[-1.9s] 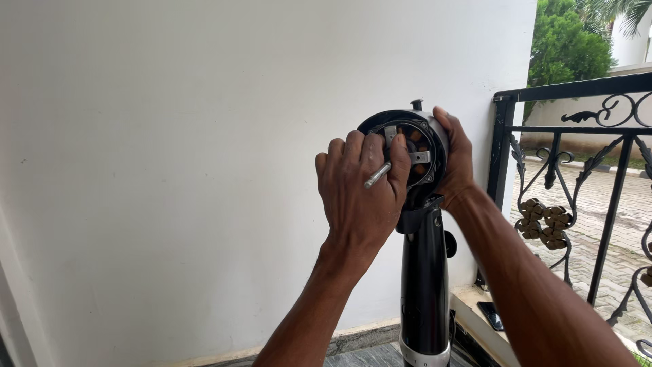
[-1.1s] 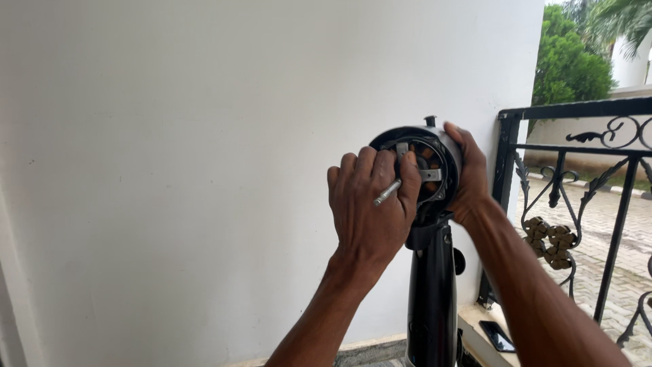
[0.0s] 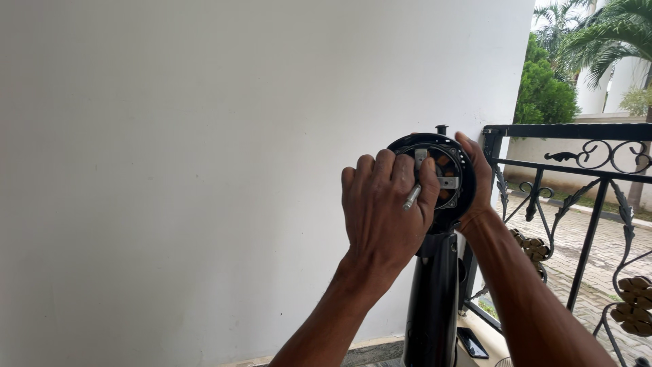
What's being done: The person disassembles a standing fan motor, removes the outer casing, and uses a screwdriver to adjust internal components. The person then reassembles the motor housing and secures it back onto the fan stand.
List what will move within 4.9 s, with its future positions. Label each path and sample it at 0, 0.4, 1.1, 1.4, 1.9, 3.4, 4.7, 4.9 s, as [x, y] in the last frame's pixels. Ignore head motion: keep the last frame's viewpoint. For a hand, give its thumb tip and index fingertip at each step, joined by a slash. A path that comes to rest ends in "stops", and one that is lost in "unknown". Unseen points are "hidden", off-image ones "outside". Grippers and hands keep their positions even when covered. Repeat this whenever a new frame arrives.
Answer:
black standing fan: [435, 270] [433, 269] [438, 272] [442, 275] [446, 275] [443, 281] [442, 282] [437, 281]
left hand: [431, 162]/[411, 185] [432, 166]/[412, 188] [433, 170]/[417, 192] [436, 172]/[420, 194] [447, 169]/[428, 190] [440, 179]/[421, 201] [418, 190]/[389, 144] [416, 191]/[390, 153]
right hand: [461, 131]/[438, 154] [467, 135]/[431, 146] [457, 136]/[415, 146] [464, 143]/[422, 148] [476, 142]/[432, 142] [465, 146]/[429, 151] [460, 203]/[491, 152] [450, 201]/[474, 157]

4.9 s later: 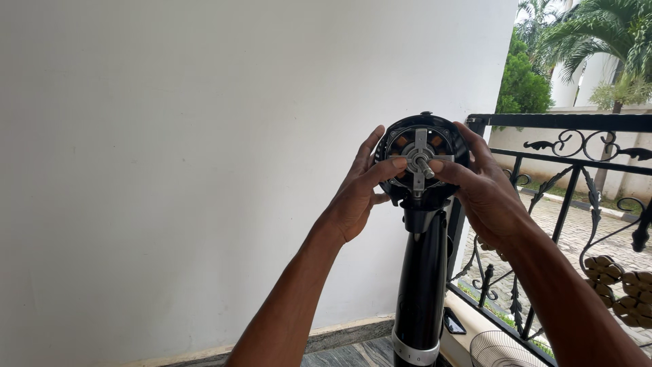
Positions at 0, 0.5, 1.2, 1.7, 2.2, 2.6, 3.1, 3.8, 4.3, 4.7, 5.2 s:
black standing fan: [424, 250] [422, 256] [421, 263] [427, 266] [423, 276] [431, 281] [427, 277] [382, 254] [356, 275] [376, 315] outside
left hand: [402, 163]/[378, 130] [401, 172]/[384, 135] [400, 170]/[388, 140] [368, 193]/[370, 172] [426, 247]/[404, 217] [428, 256]/[400, 217] [443, 279]/[408, 225] [444, 275]/[405, 222] [385, 329]/[389, 280] outside outside
right hand: [435, 172]/[458, 132] [440, 174]/[455, 129] [436, 173]/[460, 132] [481, 183]/[472, 157] [441, 294]/[436, 261] [431, 348]/[439, 298] [416, 360]/[439, 318] [386, 332]/[436, 309] [428, 355]/[440, 328] outside outside

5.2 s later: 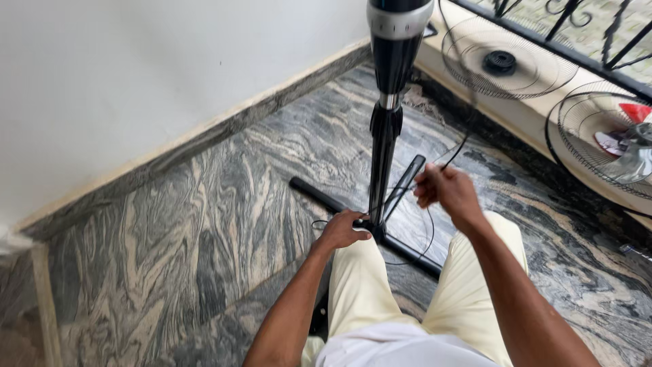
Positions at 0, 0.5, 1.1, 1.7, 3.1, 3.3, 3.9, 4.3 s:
black standing fan: [390, 76] [390, 76] [390, 76] [390, 76] outside outside outside outside
black power cord: [455, 153] [412, 151] [395, 229] [348, 163] [489, 184] stops
left hand: [371, 237]/[368, 216] [340, 188]/[346, 211] [320, 173]/[326, 185] [300, 178]/[293, 161] [413, 90]/[405, 70] [411, 86]/[392, 68] [382, 64]/[362, 73] [385, 59]/[368, 69]
right hand: [430, 164]/[419, 181] [465, 145]/[446, 144] [392, 199]/[395, 183] [406, 141]/[407, 119] [416, 17]/[401, 2] [416, 18]/outside [388, 80]/[385, 54] [380, 81]/[384, 54]

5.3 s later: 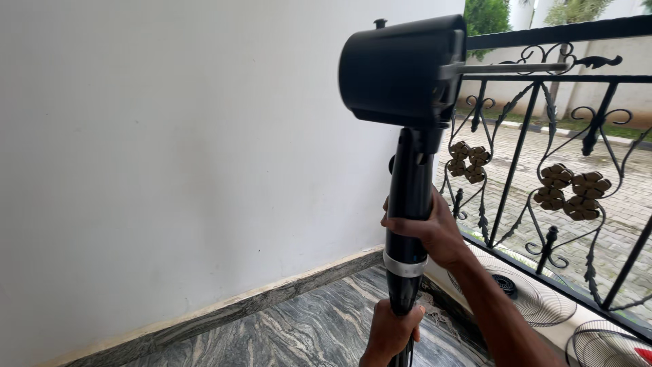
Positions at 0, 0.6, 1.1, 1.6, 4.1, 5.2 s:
black standing fan: [411, 199] [414, 195] [418, 199] [420, 203] [524, 257] [524, 257]
right hand: [388, 230]/[394, 198] [378, 204]/[416, 184] [397, 220]/[395, 196] [403, 223]/[397, 200] outside unknown

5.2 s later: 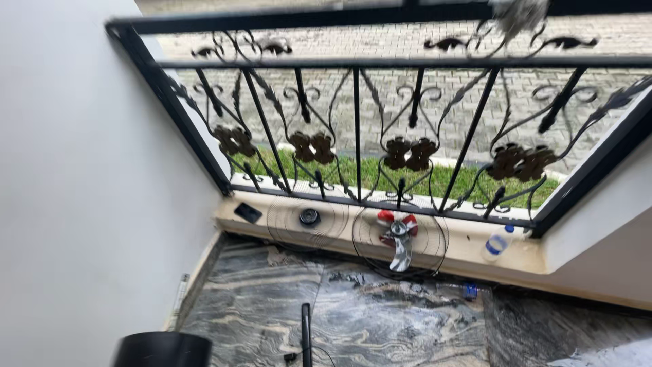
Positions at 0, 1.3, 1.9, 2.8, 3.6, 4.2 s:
black standing fan: [168, 352] [168, 352] [168, 352] [161, 358] [111, 343] [99, 301]
yellow and black screwdriver: hidden hidden [272, 259] [232, 354] [148, 356] [119, 291]
left hand: [298, 317]/[289, 309] [374, 244]/[366, 241] [246, 347]/[242, 335] [152, 343]/[143, 347] [98, 318]/[99, 334] [91, 280]/[89, 282]

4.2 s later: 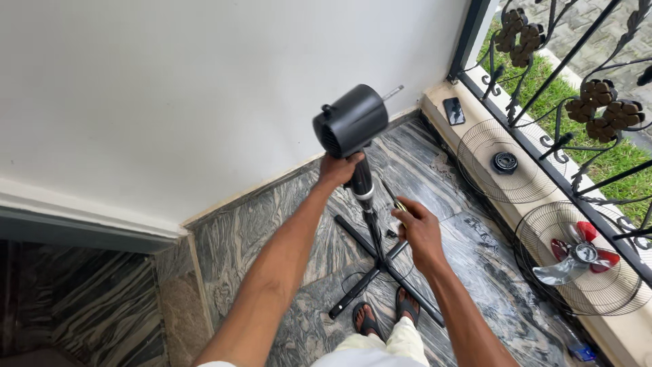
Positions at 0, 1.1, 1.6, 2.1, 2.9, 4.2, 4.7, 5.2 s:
black standing fan: [360, 178] [369, 163] [369, 142] [364, 140] [364, 131] [366, 127] [368, 119] [368, 117]
yellow and black screwdriver: [397, 205] [385, 172] [377, 140] [368, 149] [368, 135] [368, 132] [369, 128] [369, 126]
left hand: [363, 156]/[355, 151] [377, 148]/[366, 136] [379, 127]/[370, 119] [375, 123]/[365, 112] [375, 123]/[365, 114] [377, 126]/[365, 121] [377, 121]/[361, 110] [361, 117]/[364, 101]
right hand: [396, 213]/[396, 200] [387, 177]/[387, 169] [374, 143]/[379, 136] [366, 148]/[372, 142] [365, 141]/[369, 135] [367, 132]/[364, 129] [367, 131]/[370, 120] [367, 128]/[367, 123]

